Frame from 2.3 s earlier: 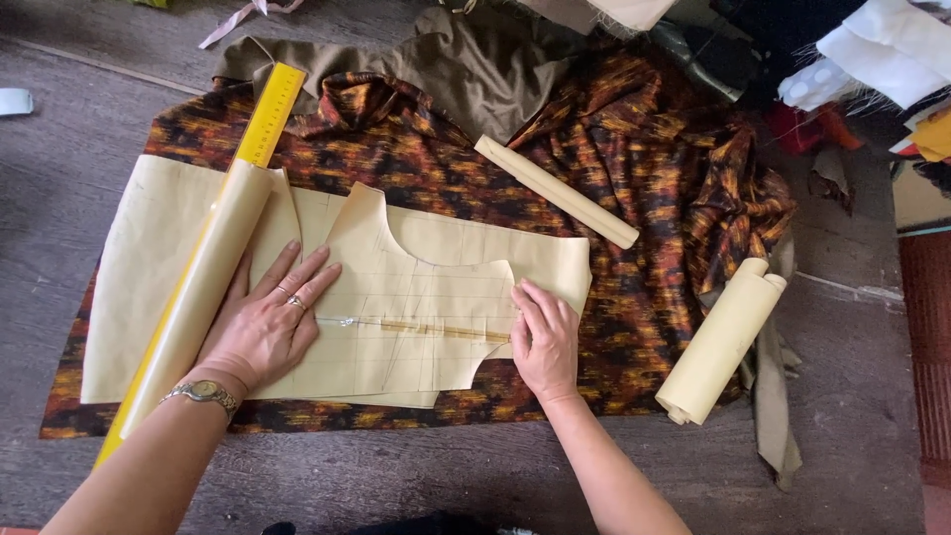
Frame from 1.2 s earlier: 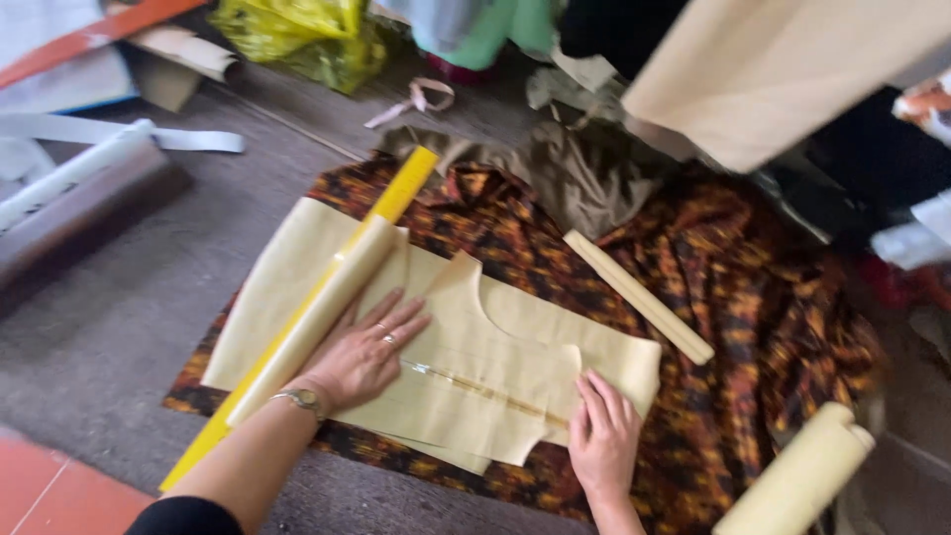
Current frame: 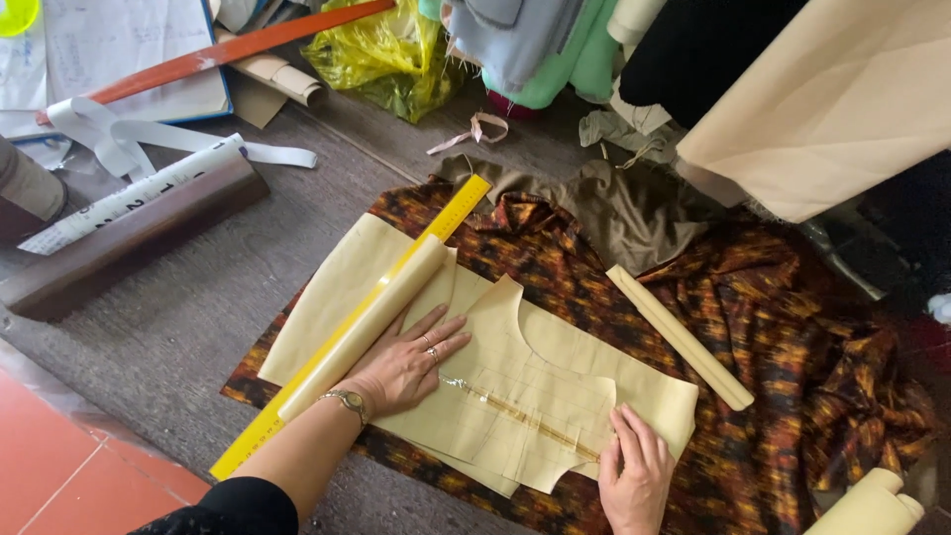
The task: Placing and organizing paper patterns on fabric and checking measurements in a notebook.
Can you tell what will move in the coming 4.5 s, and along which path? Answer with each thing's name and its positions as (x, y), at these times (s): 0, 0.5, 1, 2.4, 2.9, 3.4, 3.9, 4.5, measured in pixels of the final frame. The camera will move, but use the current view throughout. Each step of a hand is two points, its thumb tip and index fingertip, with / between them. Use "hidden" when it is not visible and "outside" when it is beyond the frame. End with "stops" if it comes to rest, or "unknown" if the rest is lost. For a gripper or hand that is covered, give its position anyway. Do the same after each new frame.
right hand: (615, 439)/(611, 413) (612, 439)/(610, 411) (612, 442)/(609, 414) (618, 437)/(615, 414) (617, 434)/(619, 409) (621, 441)/(632, 411) (628, 435)/(643, 410) (642, 437)/(654, 418)

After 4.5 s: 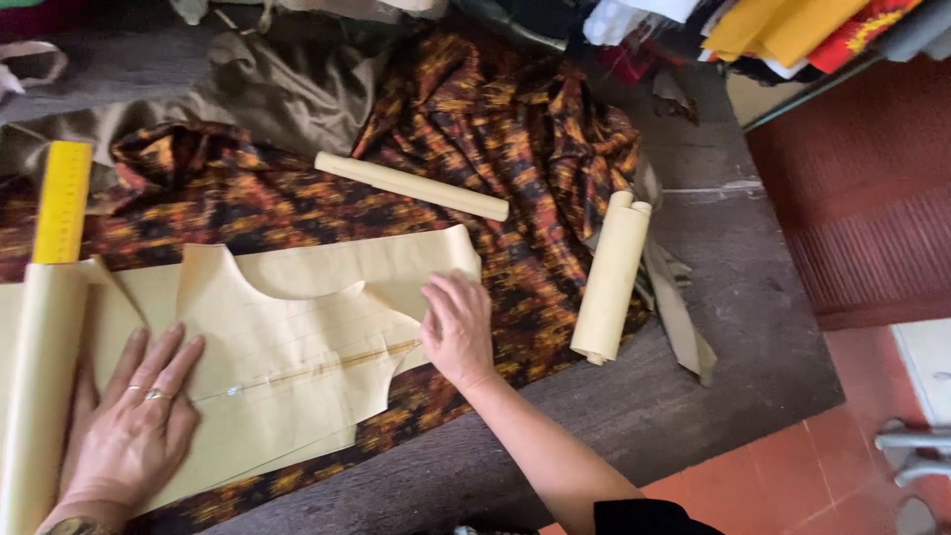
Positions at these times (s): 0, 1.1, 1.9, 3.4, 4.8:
taped bodice paper pattern with curled ends: (201, 372) (120, 396) (118, 401) (121, 402) (222, 393)
large flat paper pattern: (156, 305) (256, 367) (239, 378) (99, 448) (99, 448)
left hand: (186, 404)/(199, 342) (176, 409)/(190, 351) (172, 411)/(187, 353) (169, 407)/(180, 346) (70, 478)/(42, 441)
right hand: (427, 310)/(425, 287) (452, 284)/(465, 259) (483, 304)/(492, 291) (483, 310)/(473, 280) (489, 319)/(490, 305)

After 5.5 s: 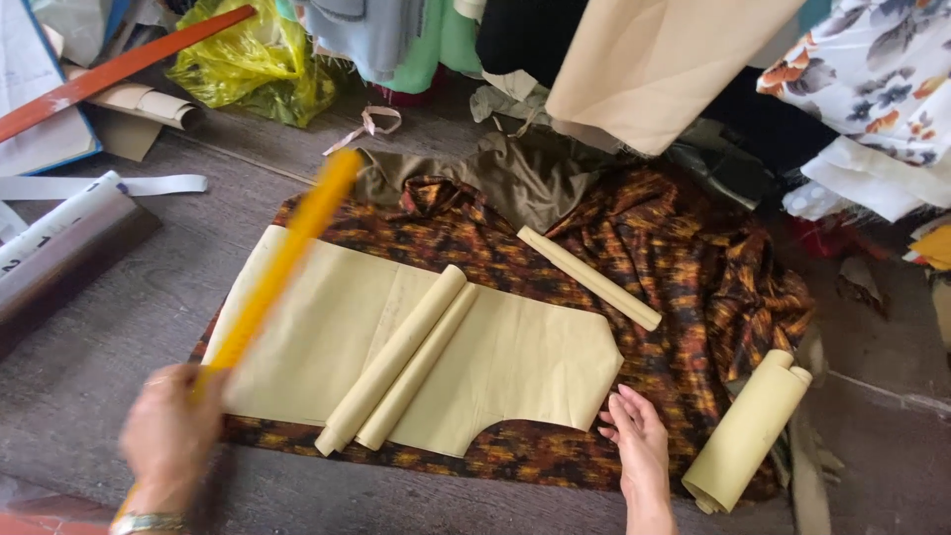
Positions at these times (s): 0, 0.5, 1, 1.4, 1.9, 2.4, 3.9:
yellow ruler: (245, 327) (163, 276) (303, 232) stops
taped bodice paper pattern with curled ends: (404, 361) (404, 361) (405, 329) (219, 312) (235, 291) (467, 345) (423, 320)
large flat paper pattern: (383, 342) (383, 342) (445, 361) (504, 332) (475, 411) (557, 410) (469, 364)
left hand: (223, 371)/(208, 379) (137, 363)/(121, 419) (408, 383)/(381, 346) (249, 273)/(251, 326) (240, 279)/(239, 315) (468, 388)/(449, 343) (396, 320)/(386, 273)
right hand: (614, 399)/(619, 387) (619, 379)/(629, 376) (600, 383)/(599, 378) (659, 430)/(659, 441) (664, 475)/(653, 492) (672, 473)/(663, 493) (617, 383)/(606, 358)

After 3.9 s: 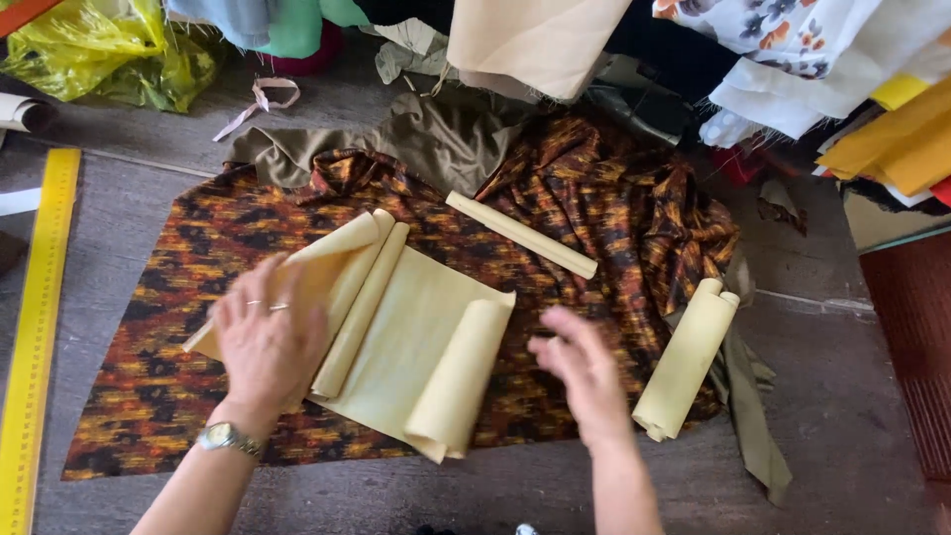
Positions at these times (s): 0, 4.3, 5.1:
rolled bundle of paper patterns: (687, 358) (667, 325) (339, 353)
left hand: (322, 310)/(300, 262) (449, 402)/(449, 384) (346, 396)/(335, 390)
right hand: (554, 337)/(544, 313) (627, 347)/(647, 332) (362, 392)/(379, 361)

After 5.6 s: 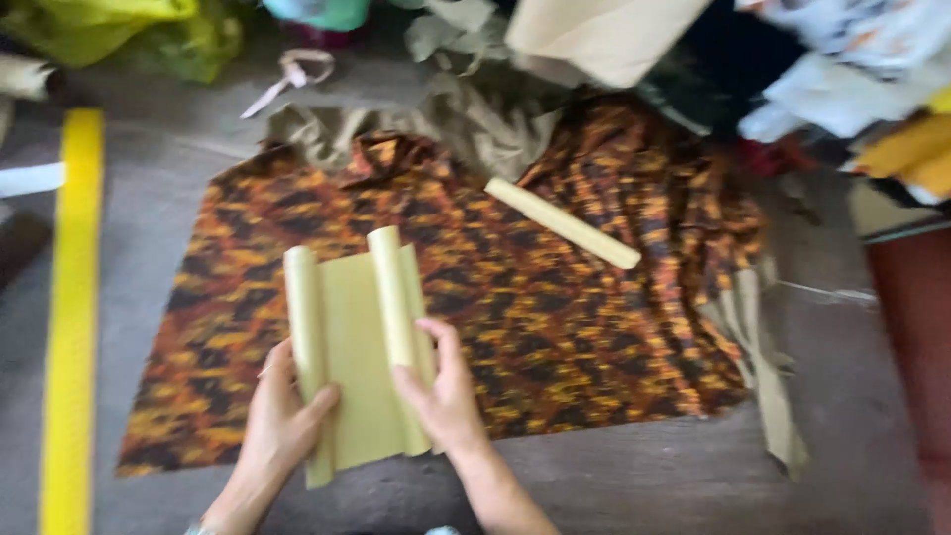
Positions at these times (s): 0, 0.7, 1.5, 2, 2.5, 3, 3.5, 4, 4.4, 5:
rolled bundle of paper patterns: (357, 354) (372, 362) (366, 360) (370, 381) (375, 397) (386, 367) (414, 383) (386, 401) (376, 400) (390, 381)
left hand: (332, 389)/(316, 344) (398, 386)/(344, 319) (333, 382)/(274, 297) (348, 391)/(340, 326) (309, 396)/(298, 308) (199, 378)/(197, 306) (417, 442)/(416, 384) (333, 400)/(330, 339) (290, 387)/(238, 306) (262, 348)/(262, 336)
right hand: (396, 369)/(414, 325) (395, 381)/(414, 324) (395, 385)/(388, 359) (396, 376)/(393, 360) (396, 382)/(401, 337) (466, 361)/(479, 345) (414, 380)/(427, 354) (420, 397)/(416, 342) (448, 396)/(440, 340) (486, 370)/(490, 340)

